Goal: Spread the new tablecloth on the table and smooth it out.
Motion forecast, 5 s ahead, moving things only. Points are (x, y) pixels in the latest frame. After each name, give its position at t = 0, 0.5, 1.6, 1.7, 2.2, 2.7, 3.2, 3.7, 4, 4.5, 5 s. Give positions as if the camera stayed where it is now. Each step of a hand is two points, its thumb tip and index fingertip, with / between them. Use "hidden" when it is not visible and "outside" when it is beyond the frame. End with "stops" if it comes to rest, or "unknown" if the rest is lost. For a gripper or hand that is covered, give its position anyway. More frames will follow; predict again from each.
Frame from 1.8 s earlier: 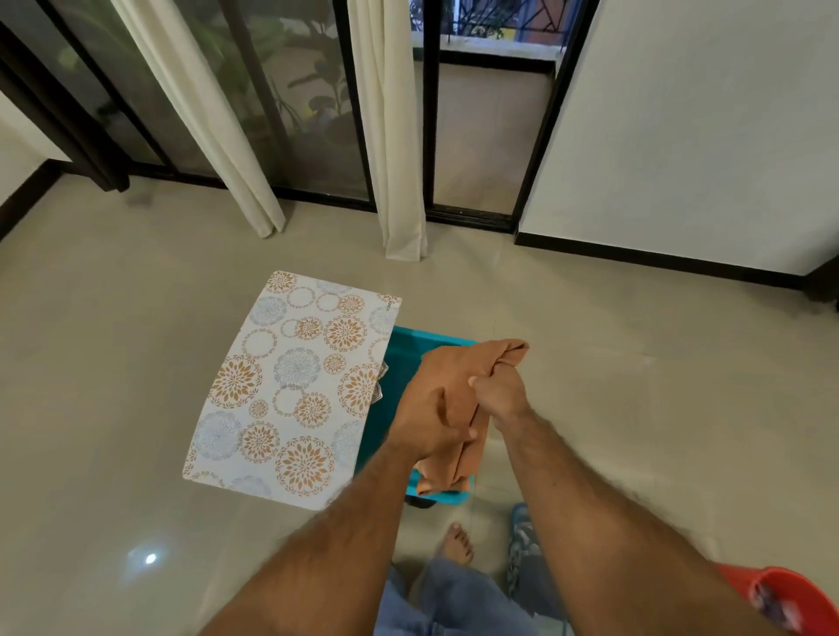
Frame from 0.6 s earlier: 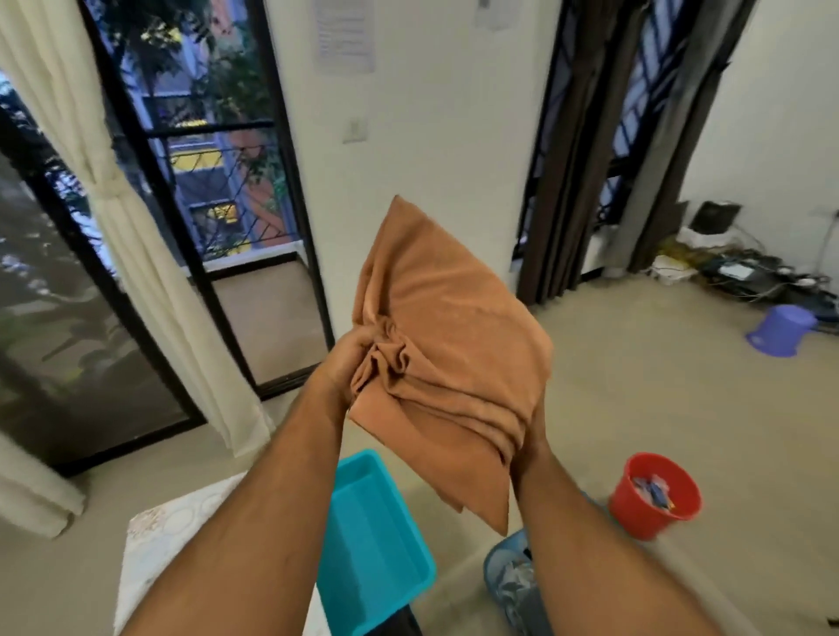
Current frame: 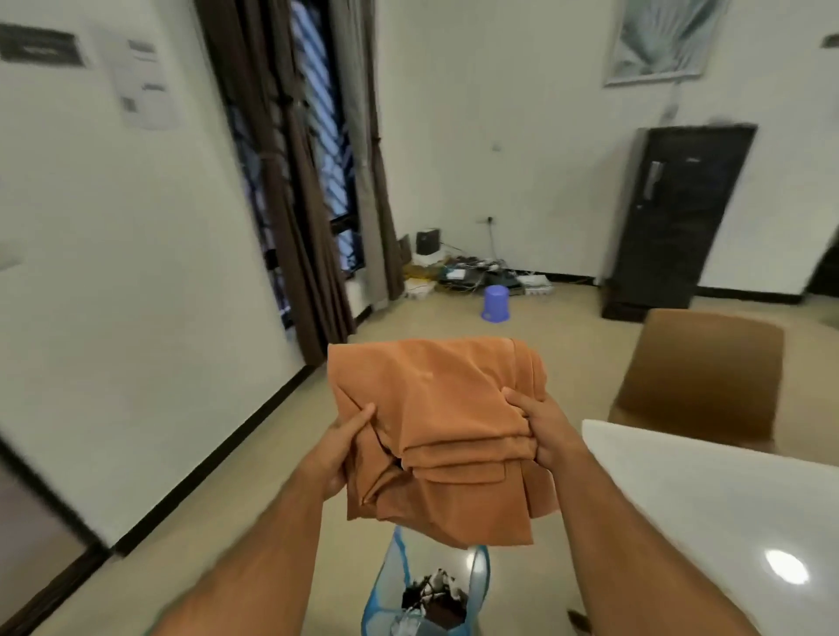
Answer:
orange tablecloth: (443, 430) (633, 501) outside outside outside outside outside outside outside outside outside
left hand: (378, 403)/(383, 408) (566, 444)/(560, 425) outside outside outside outside outside outside outside outside outside
right hand: (500, 395)/(496, 393) (750, 501)/(763, 504) outside outside unknown

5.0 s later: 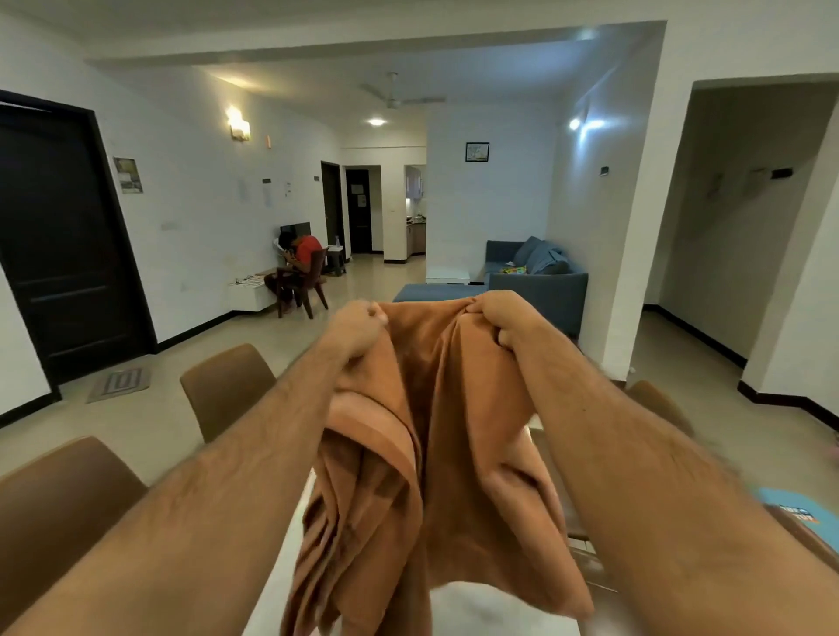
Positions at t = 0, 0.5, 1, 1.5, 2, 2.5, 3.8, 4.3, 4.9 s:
orange tablecloth: (426, 459) (447, 491) (437, 485) (430, 463) (395, 420) (387, 405) (362, 454) (394, 453) (392, 431)
left hand: (383, 315)/(382, 319) (448, 351)/(450, 350) (411, 304)/(421, 300) (431, 337)/(429, 322) (284, 320)/(303, 303) (278, 311)/(271, 306) (388, 291)/(390, 302) (403, 305)/(415, 310) (356, 273)/(370, 287)
right hand: (471, 309)/(463, 310) (455, 296)/(456, 306) (440, 368)/(442, 347) (426, 296)/(428, 316) (525, 254)/(512, 263) (509, 227)/(493, 233) (415, 310)/(400, 311) (398, 258)/(400, 282) (404, 307)/(404, 315)

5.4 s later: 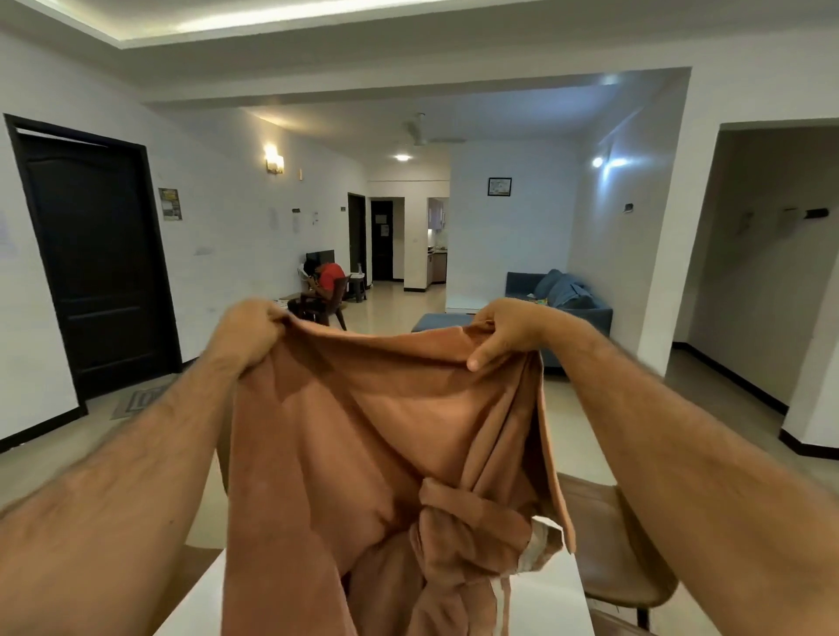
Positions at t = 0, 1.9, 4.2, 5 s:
orange tablecloth: (387, 472) (395, 542) (409, 349) (390, 473)
left hand: (279, 329)/(289, 327) (295, 398)/(326, 402) (335, 302)/(342, 305) (313, 554)/(308, 563)
right hand: (461, 363)/(471, 348) (501, 370)/(487, 376) (484, 309)/(480, 309) (485, 556)/(480, 559)

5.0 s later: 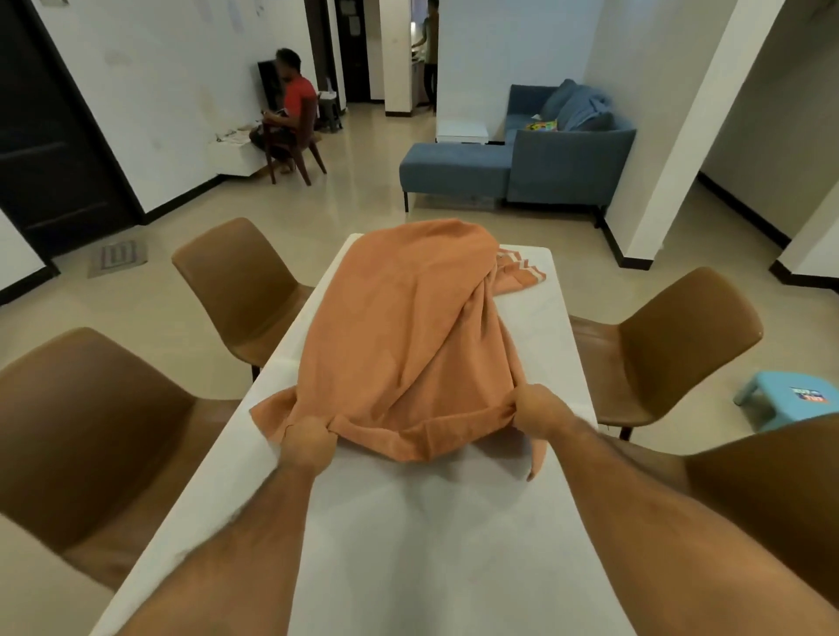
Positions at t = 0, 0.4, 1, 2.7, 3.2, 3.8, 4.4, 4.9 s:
orange tablecloth: (406, 338) (410, 375) (414, 431) (380, 398) (375, 402) (370, 429) (384, 445) (397, 470)

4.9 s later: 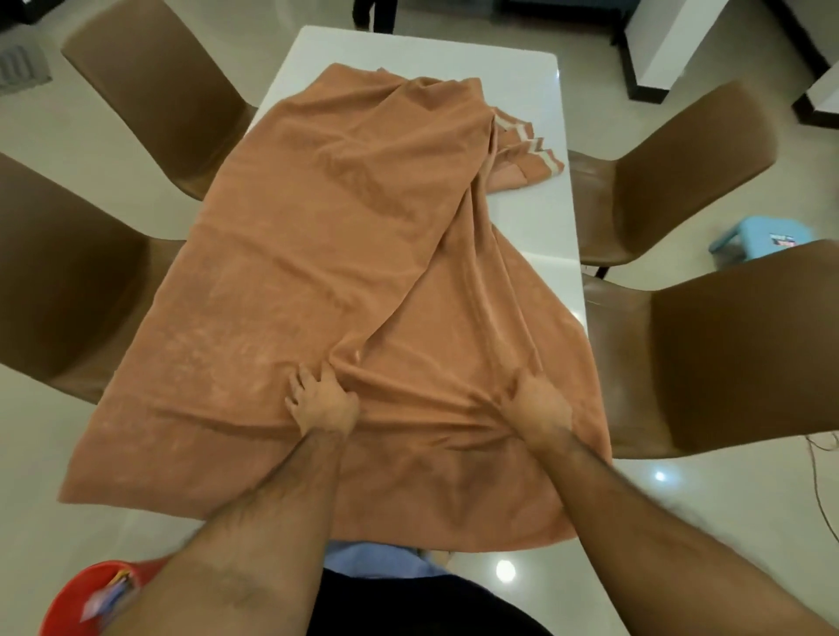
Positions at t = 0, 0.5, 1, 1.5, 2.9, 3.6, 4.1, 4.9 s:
orange tablecloth: (367, 295) (359, 288) (356, 307) (357, 304) (361, 301) (354, 302) (366, 299) (451, 168)
left hand: (349, 394)/(321, 362) (454, 389)/(411, 346) (475, 394)/(436, 358) (513, 411)/(458, 377) (541, 452)/(475, 430) (538, 465)/(461, 465) (531, 465)/(458, 467) (662, 359)/(612, 339)
right hand: (498, 384)/(516, 384) (560, 373)/(572, 363) (627, 424)/(644, 408) (624, 389)/(625, 395) (595, 439)/(576, 409) (596, 454)/(571, 425) (580, 440)/(548, 412) (705, 352)/(689, 325)

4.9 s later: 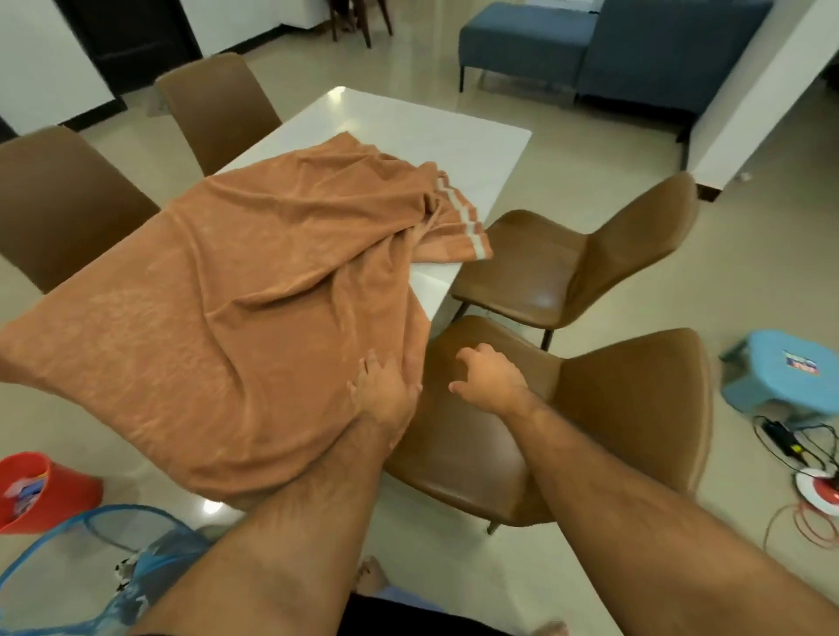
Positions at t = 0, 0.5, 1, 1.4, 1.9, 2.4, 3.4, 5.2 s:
left hand: (419, 380)/(389, 353) (761, 386)/(718, 357) (821, 286)/(784, 269) (809, 189)/(779, 179) (728, 116)/(703, 114) (642, 76)/(622, 78) (477, 81)/(467, 94) (397, 124)/(395, 137)
right hand: (451, 381)/(458, 357) (785, 393)/(791, 365) outside (830, 205)/(831, 195) (758, 120)/(750, 111) (660, 80)/(647, 76) (483, 72)/(465, 76) (372, 76)/(376, 79)

